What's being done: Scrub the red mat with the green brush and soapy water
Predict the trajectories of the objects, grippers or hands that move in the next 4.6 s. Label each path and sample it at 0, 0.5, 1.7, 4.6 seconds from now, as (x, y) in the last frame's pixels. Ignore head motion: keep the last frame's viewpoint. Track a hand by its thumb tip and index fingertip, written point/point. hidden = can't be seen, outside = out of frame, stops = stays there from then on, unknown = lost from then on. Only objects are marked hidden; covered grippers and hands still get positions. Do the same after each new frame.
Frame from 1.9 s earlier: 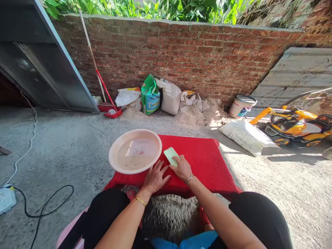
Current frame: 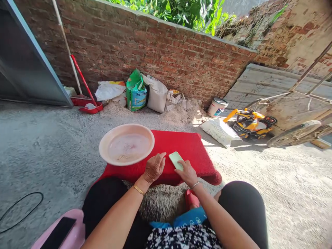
light green scrub brush: (177, 161) (193, 164) (212, 163) (190, 176)
left hand: (163, 159)/(166, 154) (162, 162)/(166, 160) (163, 163)/(163, 162) (192, 185)/(187, 174)
right hand: (176, 170)/(178, 163) (192, 171)/(193, 166) (210, 166)/(211, 164) (201, 178)/(194, 178)

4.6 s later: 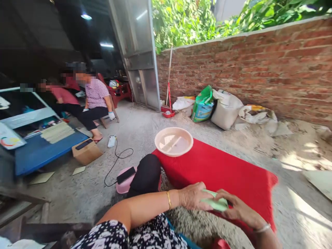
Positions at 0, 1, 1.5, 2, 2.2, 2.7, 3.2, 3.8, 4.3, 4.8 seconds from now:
light green scrub brush: (214, 201) (207, 162) (206, 153) (245, 183) (210, 157) (254, 191) (210, 156) (209, 144) (220, 147) (287, 185)
left hand: (212, 213)/(213, 199) (211, 169)/(204, 163) (210, 158)/(204, 153) (248, 193)/(242, 180) (214, 163)/(208, 155) (257, 201)/(252, 185) (214, 162)/(208, 154) (213, 146)/(206, 141) (225, 151)/(218, 145) (286, 191)/(275, 175)
right hand: (225, 213)/(216, 205) (265, 201)/(268, 206) (262, 200)/(267, 205) (262, 201)/(267, 205) (260, 199)/(266, 204) (260, 201)/(269, 206) (259, 199)/(268, 205) (258, 200)/(270, 207) (257, 200)/(270, 206) (258, 201)/(267, 205)

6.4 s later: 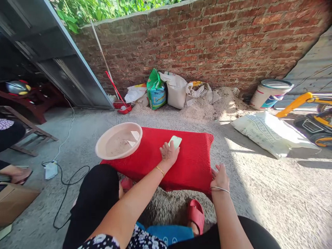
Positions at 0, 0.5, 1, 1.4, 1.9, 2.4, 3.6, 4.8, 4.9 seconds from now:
light green scrub brush: (174, 143) (186, 148) (177, 154) (165, 146) (152, 137) (197, 147) (195, 157) (187, 154) (197, 163)
left hand: (178, 148)/(172, 142) (186, 153)/(182, 147) (180, 161)/(175, 153) unknown

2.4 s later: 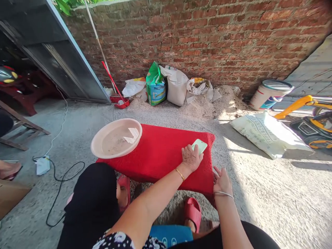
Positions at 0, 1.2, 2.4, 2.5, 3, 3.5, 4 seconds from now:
light green scrub brush: (198, 147) (196, 158) (188, 154) (199, 164) (150, 148) (185, 179) (138, 167)
left hand: (202, 155)/(195, 146) (197, 168)/(193, 157) (190, 162)/(185, 153) (200, 175)/(195, 163) (153, 153)/(148, 147) (182, 191)/(180, 175) (140, 176)/(135, 169)

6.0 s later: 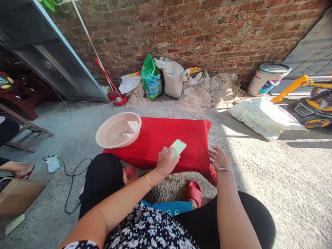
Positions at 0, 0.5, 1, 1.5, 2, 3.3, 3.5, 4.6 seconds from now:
light green scrub brush: (177, 149) (186, 188) (157, 182) (147, 176) (149, 143) (184, 146) (189, 147) (158, 139)
left hand: (179, 158)/(175, 150) (184, 201)/(185, 187) (151, 191)/(157, 181) (141, 180)/(148, 171) (130, 159)/(132, 158) (148, 154)/(148, 144) stops
right hand: (216, 145)/(212, 147) (213, 145)/(212, 147) (156, 187)/(154, 172) (146, 184)/(149, 172) (145, 143)/(153, 143) (179, 149)/(188, 147) (180, 148)/(190, 147) (154, 144)/(160, 139)

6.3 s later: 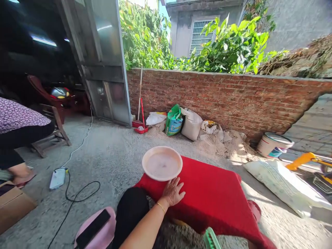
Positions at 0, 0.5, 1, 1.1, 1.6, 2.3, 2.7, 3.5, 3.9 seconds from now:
light green scrub brush: hidden hidden hidden outside (214, 226) (249, 224) (204, 212) (210, 220) outside

